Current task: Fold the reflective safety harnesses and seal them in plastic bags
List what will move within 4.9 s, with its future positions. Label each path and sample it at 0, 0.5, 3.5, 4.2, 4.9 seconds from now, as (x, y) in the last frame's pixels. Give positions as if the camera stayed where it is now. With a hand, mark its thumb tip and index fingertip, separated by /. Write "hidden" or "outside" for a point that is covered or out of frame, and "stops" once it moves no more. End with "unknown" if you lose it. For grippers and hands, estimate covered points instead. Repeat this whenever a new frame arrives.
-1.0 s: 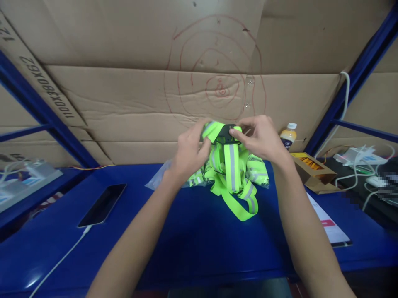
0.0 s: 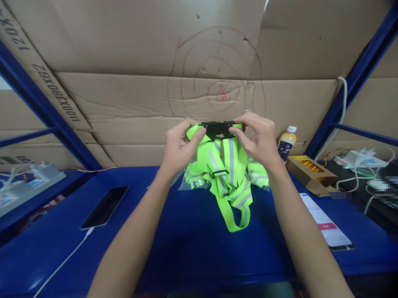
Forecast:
neon green reflective safety harness: (223, 167) (246, 149) (212, 172) (210, 171) (207, 186)
left hand: (209, 130)/(203, 135) (200, 132)/(201, 145) (130, 98)/(132, 115) (210, 124)/(213, 116) (221, 155)/(226, 135)
right hand: (228, 129)/(232, 131) (271, 107)/(266, 106) (294, 111)/(299, 111) (236, 133)/(234, 116) (235, 150)/(228, 147)

